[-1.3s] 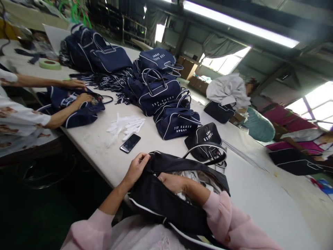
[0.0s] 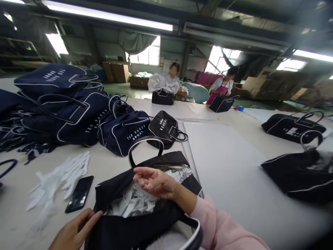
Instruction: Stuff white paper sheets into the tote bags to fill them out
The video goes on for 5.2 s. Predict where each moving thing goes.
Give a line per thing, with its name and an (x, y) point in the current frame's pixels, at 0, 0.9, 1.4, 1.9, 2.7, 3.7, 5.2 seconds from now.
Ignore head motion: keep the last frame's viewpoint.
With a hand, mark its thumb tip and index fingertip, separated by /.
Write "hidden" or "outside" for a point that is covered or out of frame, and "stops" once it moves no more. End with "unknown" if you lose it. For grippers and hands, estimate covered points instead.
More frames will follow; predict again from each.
black tote bag with white piping: (146, 208) (158, 179) stops
left hand: (102, 213)/(90, 227) (137, 200)/(138, 193) (133, 200)/(140, 200) (129, 197)/(135, 195) (131, 197)/(136, 191) (132, 203)/(134, 201) (133, 244)/(128, 243)
right hand: (149, 191)/(136, 171) (147, 196)/(139, 176) (143, 201)/(133, 184) (140, 190)/(136, 182) (143, 188)/(136, 181) (140, 196)/(131, 188) (138, 235)/(119, 225)

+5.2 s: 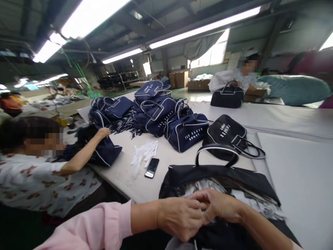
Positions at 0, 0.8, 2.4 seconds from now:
black tote bag with white piping: (221, 196) (212, 204) (199, 206)
left hand: (200, 234)/(194, 229) (166, 183)/(165, 180) (187, 169)/(187, 171)
right hand: (207, 230)/(188, 208) (194, 184)/(192, 183) (180, 190)/(182, 191)

